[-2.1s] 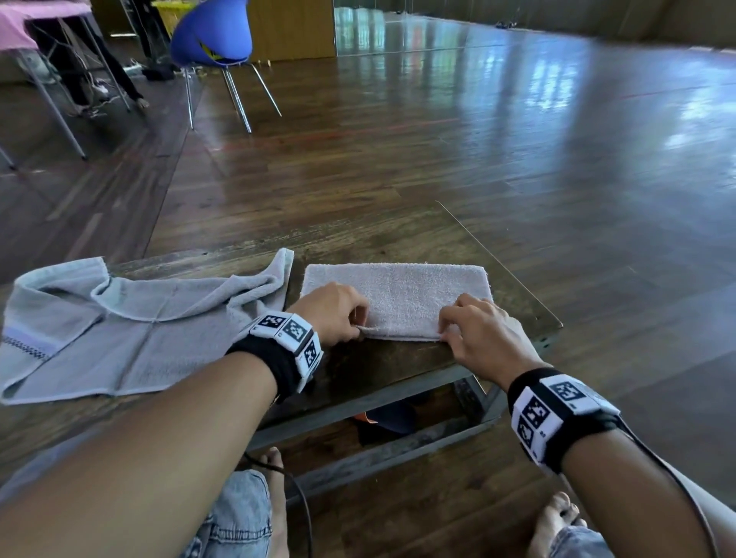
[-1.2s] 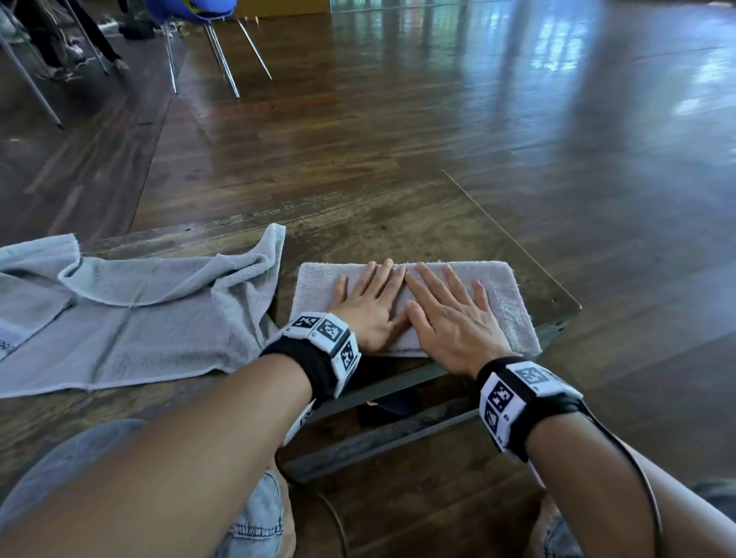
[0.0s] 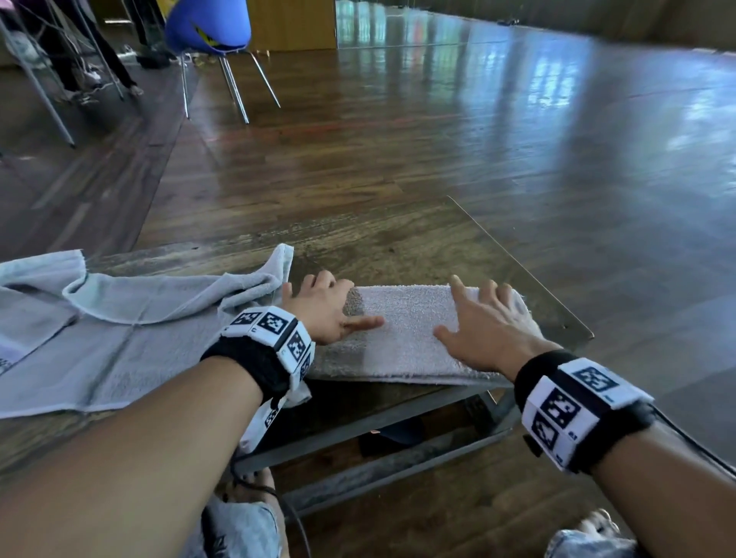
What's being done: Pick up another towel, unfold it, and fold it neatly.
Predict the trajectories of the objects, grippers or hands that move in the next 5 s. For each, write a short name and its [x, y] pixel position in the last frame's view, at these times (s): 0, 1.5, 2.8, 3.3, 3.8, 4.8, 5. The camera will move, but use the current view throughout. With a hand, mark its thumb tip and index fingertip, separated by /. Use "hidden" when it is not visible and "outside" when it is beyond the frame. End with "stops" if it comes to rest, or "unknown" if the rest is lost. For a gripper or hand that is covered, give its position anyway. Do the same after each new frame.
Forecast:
light grey towel with checkered stripe: [408, 334] [427, 294] [416, 331] [420, 327] [417, 317] [391, 303] [391, 303]
left hand: [384, 319]/[351, 285] [380, 303]/[385, 284] [387, 277]/[374, 289] [389, 271]/[372, 278] [399, 269]/[391, 249] [449, 318]/[432, 336] [462, 328]/[460, 321]
right hand: [433, 327]/[450, 274] [399, 405]/[398, 301] [448, 306]/[445, 309] [451, 299]/[453, 317] [450, 299]/[460, 287] [457, 335]/[463, 333] [465, 337]/[465, 334]

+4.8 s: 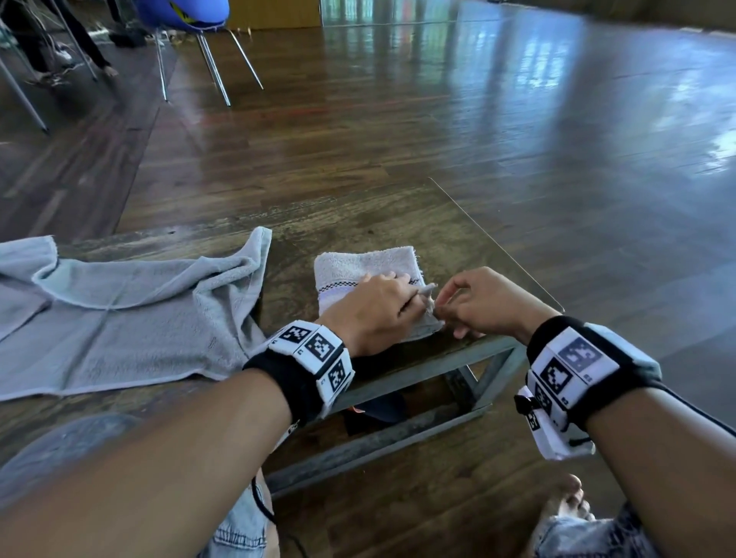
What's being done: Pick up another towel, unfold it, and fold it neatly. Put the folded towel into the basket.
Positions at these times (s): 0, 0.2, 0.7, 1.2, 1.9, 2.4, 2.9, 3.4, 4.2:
light grey towel with checkered stripe: [368, 282] [368, 283] [391, 296] [380, 306] [380, 306] [380, 306] [380, 306] [370, 304] outside
left hand: [422, 295]/[407, 313] [435, 304]/[435, 298] [395, 282]/[381, 261] [386, 306]/[378, 263] [361, 289]/[346, 259] [349, 285]/[326, 262] [352, 283]/[320, 266] [357, 271]/[336, 280] outside
right hand: [432, 312]/[438, 310] [440, 314]/[440, 311] [430, 296]/[431, 297] [378, 294]/[389, 263] [389, 296]/[415, 263] [418, 296]/[440, 270] [419, 296]/[441, 270] [408, 284]/[430, 289] outside

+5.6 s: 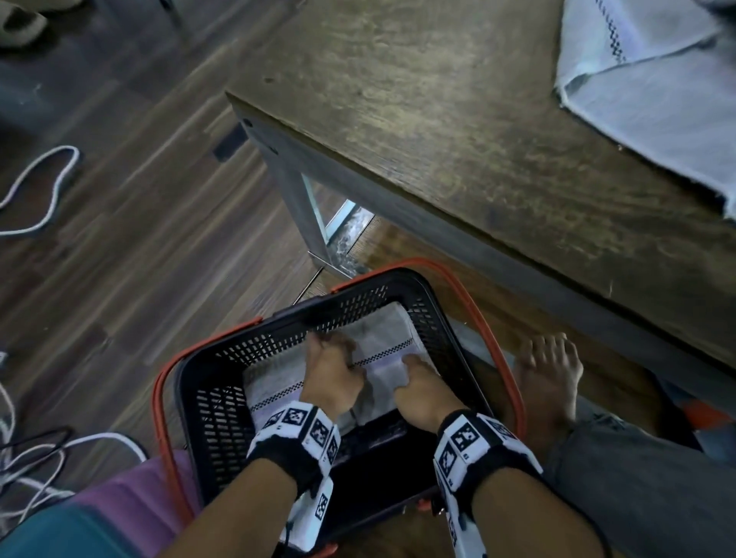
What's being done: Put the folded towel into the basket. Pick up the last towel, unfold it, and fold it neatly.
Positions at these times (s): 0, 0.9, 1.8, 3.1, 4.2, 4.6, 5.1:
light grey towel with checkered stripe: [655, 86] [655, 86] [655, 86] outside outside outside outside
left hand: [352, 369]/[353, 351] [356, 387]/[365, 348] outside unknown

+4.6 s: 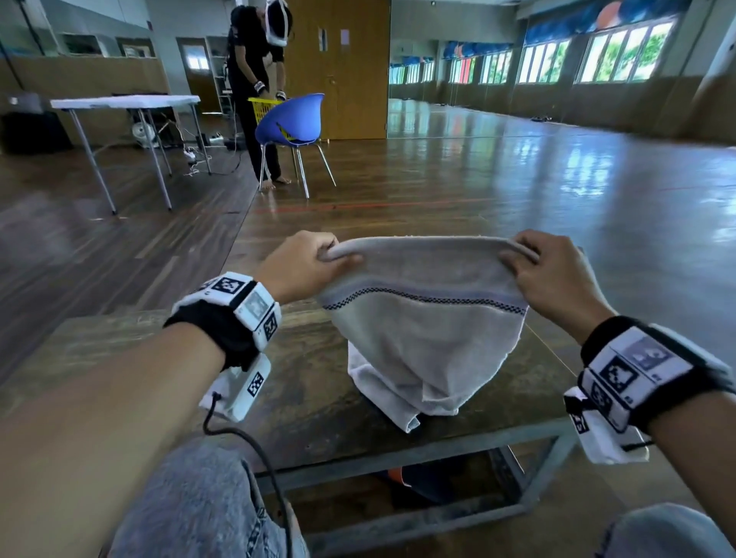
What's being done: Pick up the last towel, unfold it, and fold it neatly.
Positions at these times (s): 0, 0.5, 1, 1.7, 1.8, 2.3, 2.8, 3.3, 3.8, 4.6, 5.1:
light grey towel with checkered stripe: [425, 322] [412, 381] [389, 274] [354, 256] [348, 255] [366, 304] [404, 318] [413, 410] [404, 402] [413, 397] [420, 398]
left hand: [359, 253]/[326, 272] [385, 375]/[382, 363] [367, 263]/[356, 274] [302, 219]/[304, 223] [296, 221]/[296, 236] [304, 314]/[295, 318] [306, 309]/[297, 331] [319, 362]/[316, 378] [335, 301]/[329, 307] [422, 323]/[420, 309] [436, 335]/[427, 336]
right hand: [505, 251]/[511, 268] [438, 363]/[435, 367] [397, 247]/[395, 249] [414, 218]/[408, 216] [410, 220]/[405, 217] [445, 298]/[442, 307] [495, 292]/[498, 310] [496, 348]/[490, 365] [460, 302]/[464, 305] [420, 319]/[423, 317] [465, 325]/[446, 314]

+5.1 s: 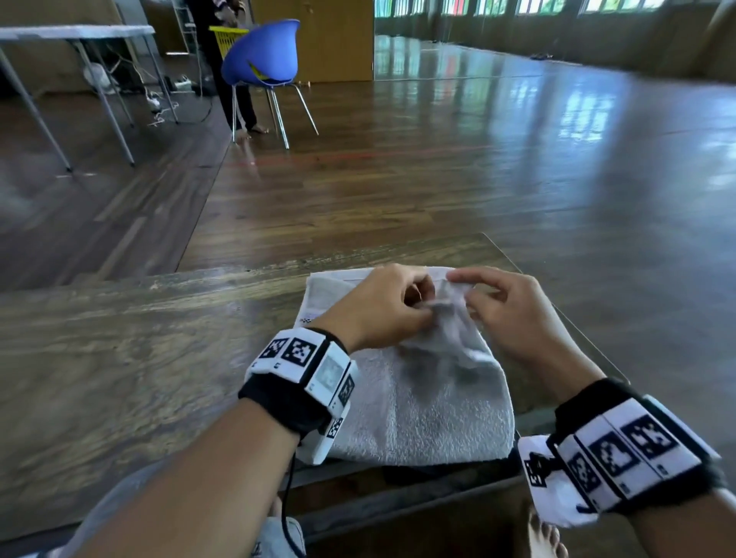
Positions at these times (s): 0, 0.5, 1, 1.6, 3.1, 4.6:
light grey towel with checkered stripe: [414, 374] [406, 368] [408, 369] [407, 370] [395, 292] [397, 350]
left hand: [436, 309]/[425, 310] [426, 274]/[418, 282] [425, 268]/[418, 270] [425, 275]/[412, 278] [275, 183]/[298, 186] [315, 317]/[311, 319]
right hand: [473, 294]/[448, 281] [437, 276]/[432, 266] [431, 273]/[423, 268] [417, 276]/[422, 279] [513, 185]/[521, 187] [468, 312]/[472, 316]

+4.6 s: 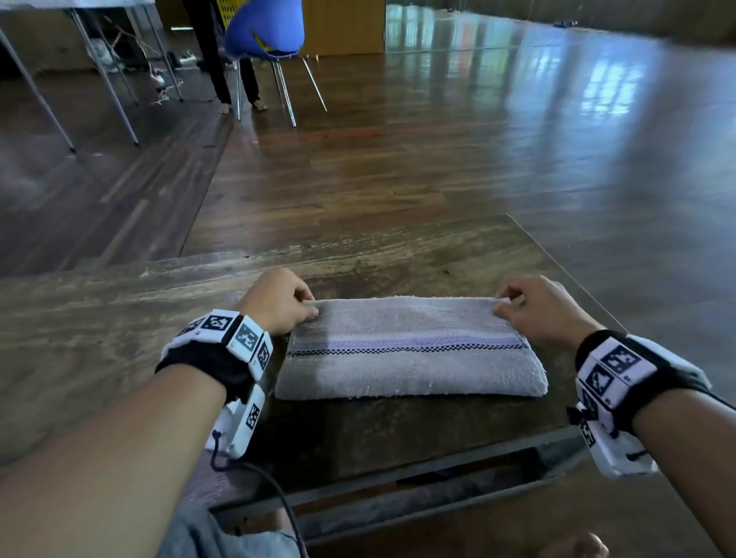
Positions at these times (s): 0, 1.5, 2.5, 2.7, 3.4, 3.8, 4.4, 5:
light grey towel with checkered stripe: [411, 347] [402, 305] [401, 325] [412, 361] [406, 360] [406, 360] [406, 360] [421, 352]
left hand: [319, 310]/[314, 311] [308, 319]/[277, 328] [350, 365]/[348, 361] [381, 375]/[362, 375] [396, 404]/[373, 309] [367, 408]/[333, 306] [348, 332]/[321, 314] [336, 342]/[372, 342]
right hand: [493, 305]/[498, 310] [517, 313]/[550, 334] [460, 369]/[463, 362] [434, 373]/[473, 386] [407, 368]/[426, 311] [439, 366]/[483, 311] [394, 386]/[404, 357] [469, 394]/[437, 345]

